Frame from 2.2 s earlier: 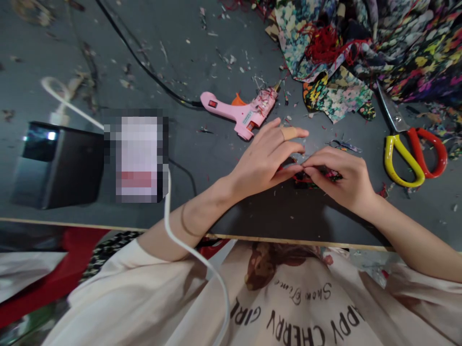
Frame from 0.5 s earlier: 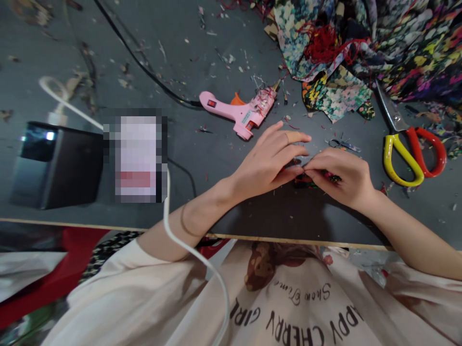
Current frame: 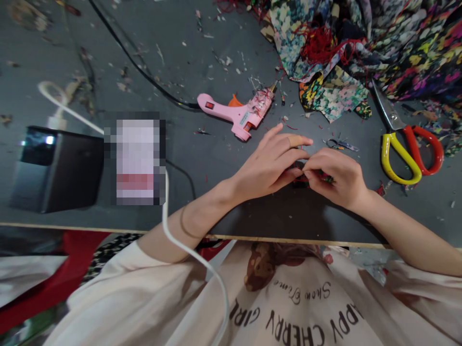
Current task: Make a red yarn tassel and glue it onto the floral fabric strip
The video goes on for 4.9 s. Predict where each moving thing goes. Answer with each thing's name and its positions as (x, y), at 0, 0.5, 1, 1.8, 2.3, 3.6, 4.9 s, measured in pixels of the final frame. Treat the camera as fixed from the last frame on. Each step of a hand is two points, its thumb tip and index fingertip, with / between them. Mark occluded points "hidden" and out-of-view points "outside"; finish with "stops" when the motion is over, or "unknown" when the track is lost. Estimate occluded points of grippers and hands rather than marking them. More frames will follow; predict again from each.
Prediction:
left hand: (301, 171)/(309, 160) (301, 179)/(308, 160) (301, 181)/(306, 159) (302, 181)/(307, 161) (304, 183)/(309, 163) (288, 159)/(287, 167) (309, 150)/(341, 162)
right hand: (308, 170)/(307, 181) (303, 174)/(303, 182) (303, 178)/(304, 185) (306, 177)/(306, 183) (305, 180)/(307, 188) (317, 158)/(323, 176) (316, 153)/(305, 158)

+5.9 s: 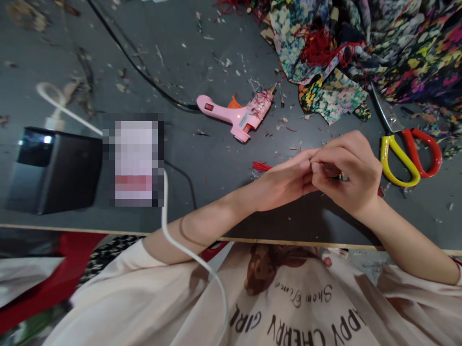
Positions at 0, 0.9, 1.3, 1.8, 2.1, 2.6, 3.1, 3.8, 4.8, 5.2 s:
pink hot glue gun: (240, 115) (240, 115) (240, 115) (240, 115) (240, 115) (240, 115) (240, 115) (243, 116) (238, 127) (239, 129)
floral strip with red tassel: (262, 167) (262, 167) (262, 167) (262, 167) (262, 167) (262, 167) (262, 167) (262, 167) (297, 180) (297, 180)
left hand: (317, 163)/(336, 160) (309, 164)/(323, 170) (312, 166)/(323, 171) (319, 164)/(335, 174) (297, 160)/(294, 163) (306, 159)/(303, 161) (308, 165)/(307, 165) (229, 118)/(251, 96) (255, 126)/(244, 120) (250, 122)/(245, 124)
right hand: (315, 157)/(310, 165) (311, 163)/(305, 166) (312, 164)/(308, 169) (314, 162)/(310, 172) (329, 144)/(329, 168) (310, 158)/(302, 163) (311, 162)/(306, 171) (315, 155)/(312, 165) (289, 177)/(285, 180) (301, 188)/(288, 182)

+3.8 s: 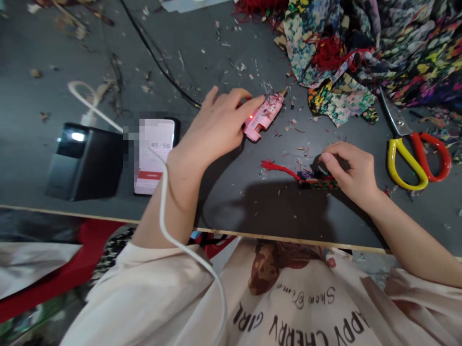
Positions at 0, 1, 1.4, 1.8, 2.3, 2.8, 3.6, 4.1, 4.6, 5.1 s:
pink hot glue gun: (255, 117) (251, 126) (252, 129) (257, 131) (258, 145) (258, 148) (258, 150) (259, 153) (260, 160) (267, 163)
floral strip with red tassel: (312, 182) (303, 179) (304, 179) (309, 159) (312, 158) stops
left hand: (242, 119)/(263, 98) (266, 127)/(256, 121) (262, 123)/(257, 124) (263, 123)/(258, 126) (265, 134)/(260, 138) (265, 134)/(261, 140) (264, 135)/(260, 141) (266, 137)/(261, 146) (270, 146)/(261, 153) (277, 153)/(264, 156)
right hand: (322, 155)/(319, 165) (295, 176)/(292, 179) (307, 187)/(295, 182) (315, 165)/(303, 155) (325, 167)/(314, 160) (326, 169)/(315, 163) (309, 177)/(300, 162) (320, 167)/(314, 157) stops

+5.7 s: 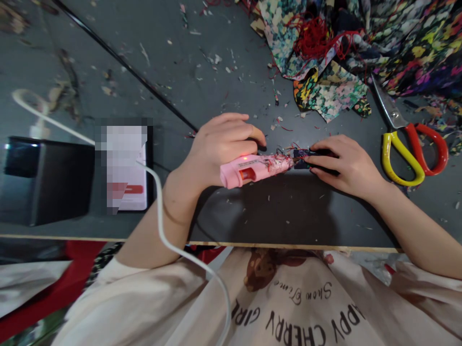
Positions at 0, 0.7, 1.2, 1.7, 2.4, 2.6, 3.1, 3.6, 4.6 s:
pink hot glue gun: (253, 169) (255, 167) (257, 168) (257, 168) (256, 169) (256, 169) (255, 167) (251, 169) (232, 104)
left hand: (262, 156)/(249, 160) (265, 159)/(250, 159) (267, 158)/(253, 159) (264, 157)/(251, 160) (263, 157)/(249, 161) (264, 159)/(250, 161) (265, 160)/(254, 157) (263, 158)/(250, 160) (229, 107)/(223, 104)

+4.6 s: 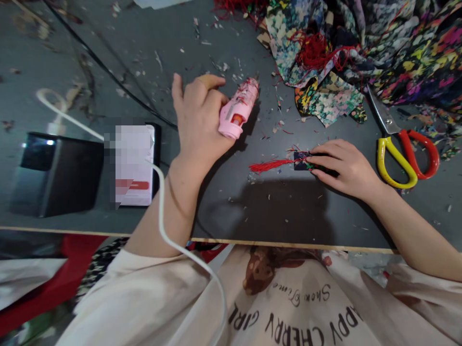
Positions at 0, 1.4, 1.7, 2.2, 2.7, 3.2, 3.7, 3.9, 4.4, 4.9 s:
left hand: (234, 111)/(229, 108) (283, 159)/(286, 162) (284, 159)/(285, 161) (286, 160)/(287, 161) (287, 156)/(285, 160) (285, 159)/(288, 162) (282, 159)/(286, 160) (277, 156)/(282, 158) (275, 160)/(275, 164) (280, 166)/(286, 167)

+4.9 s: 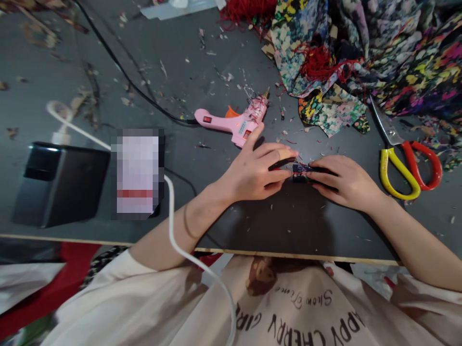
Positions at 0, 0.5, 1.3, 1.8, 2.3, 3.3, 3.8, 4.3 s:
pink hot glue gun: (237, 123) (237, 123) (237, 123) (237, 123) (246, 121) (235, 120) stops
floral fabric piece: (332, 111) (332, 111) (332, 111) (332, 111) (332, 111) (330, 128) stops
left hand: (283, 176)/(289, 177) (288, 179)/(289, 180) (285, 176)/(290, 174) (286, 178)/(294, 176) (245, 134)/(252, 118) (299, 146)/(312, 136) (297, 140)/(309, 132) (294, 137)/(304, 122)
right hand: (316, 185)/(305, 177) (314, 183)/(308, 177) (315, 185)/(306, 176) (316, 184)/(306, 176) (321, 182)/(322, 169) (329, 159)/(314, 152) (336, 177)/(325, 159) (333, 178)/(326, 159)

